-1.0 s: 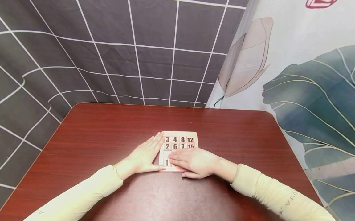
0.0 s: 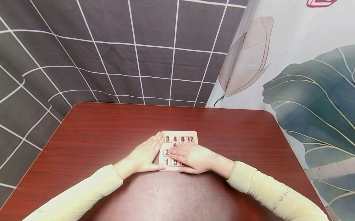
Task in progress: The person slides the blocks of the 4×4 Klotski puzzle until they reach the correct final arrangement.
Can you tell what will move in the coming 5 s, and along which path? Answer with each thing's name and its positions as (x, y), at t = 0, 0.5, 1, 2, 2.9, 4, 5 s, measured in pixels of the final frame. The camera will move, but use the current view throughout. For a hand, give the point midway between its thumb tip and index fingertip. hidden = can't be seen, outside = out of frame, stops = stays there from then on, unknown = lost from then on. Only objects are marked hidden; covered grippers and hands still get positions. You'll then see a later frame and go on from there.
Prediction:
number 3 tile: (168, 139) (168, 139) (167, 140) (167, 146) stops
number 4 tile: (175, 139) (175, 139) (175, 139) (175, 139) (173, 139) (167, 139) (167, 139)
right hand: (176, 162) (177, 160) (176, 147) (175, 154) (181, 146) (186, 144) (182, 146)

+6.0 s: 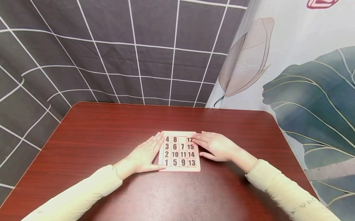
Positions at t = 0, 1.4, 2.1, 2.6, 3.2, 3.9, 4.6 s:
number 12 tile: (190, 140) (183, 140) stops
number 15 tile: (190, 147) (190, 147) (190, 143) (190, 140) stops
number 14 tile: (191, 155) (191, 155) (191, 155) (191, 155) (191, 154) (190, 147) (191, 147)
right hand: (198, 147) (195, 154) (196, 151) (195, 148) (196, 163) (195, 154) (197, 168)

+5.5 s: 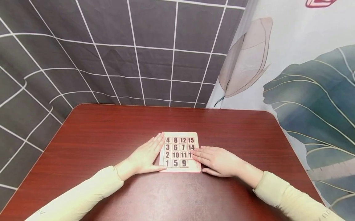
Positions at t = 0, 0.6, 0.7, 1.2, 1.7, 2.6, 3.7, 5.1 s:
number 9 tile: (184, 163) (184, 163) (184, 163) (189, 163) (192, 163) hidden hidden hidden
number 1 tile: (167, 163) (167, 163) (167, 163) (167, 163) (167, 163) (167, 163) (168, 163) (176, 164)
right hand: (199, 163) (192, 171) (190, 173) (193, 173) (198, 173) (186, 174) (176, 175) (176, 165)

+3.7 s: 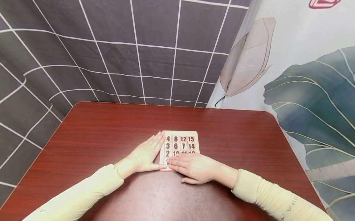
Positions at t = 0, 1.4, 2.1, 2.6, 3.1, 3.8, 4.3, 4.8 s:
number 2 tile: (168, 153) (167, 154) (167, 161) stops
number 3 tile: (168, 146) (168, 146) (168, 146) (168, 147) (167, 147) (168, 154) stops
number 4 tile: (168, 139) (168, 139) (168, 139) (168, 139) (168, 139) (168, 139) (168, 139) (168, 146)
number 1 tile: (169, 162) (176, 162) stops
right hand: (176, 174) (176, 164) (177, 174) (177, 158) (174, 156) (174, 161) (173, 145) (175, 153)

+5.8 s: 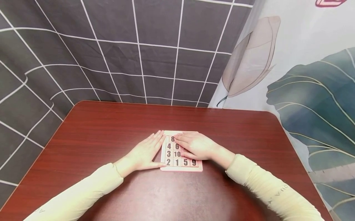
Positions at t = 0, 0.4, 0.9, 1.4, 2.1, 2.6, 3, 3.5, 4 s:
number 15 tile: hidden hidden hidden hidden hidden (193, 140) (190, 140) (185, 139) (185, 139)
right hand: (179, 147) (178, 147) (191, 148) (186, 147) (194, 146) (202, 147) (197, 147) (191, 147) (198, 155)

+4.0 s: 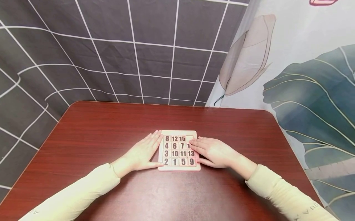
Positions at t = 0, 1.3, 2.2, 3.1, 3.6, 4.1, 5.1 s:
number 14 tile: (189, 146) (189, 139) stops
number 13 tile: (191, 154) (191, 154) (190, 148) stops
number 9 tile: (191, 162) (191, 162) (191, 162) (191, 161) (191, 156) (191, 152) (191, 152)
number 5 tile: (183, 162) (183, 162) (183, 162) (183, 162) (183, 162) (183, 161) (190, 162)
right hand: (195, 154) (193, 148) (196, 156) (199, 171) (198, 167) (194, 169) (195, 172)

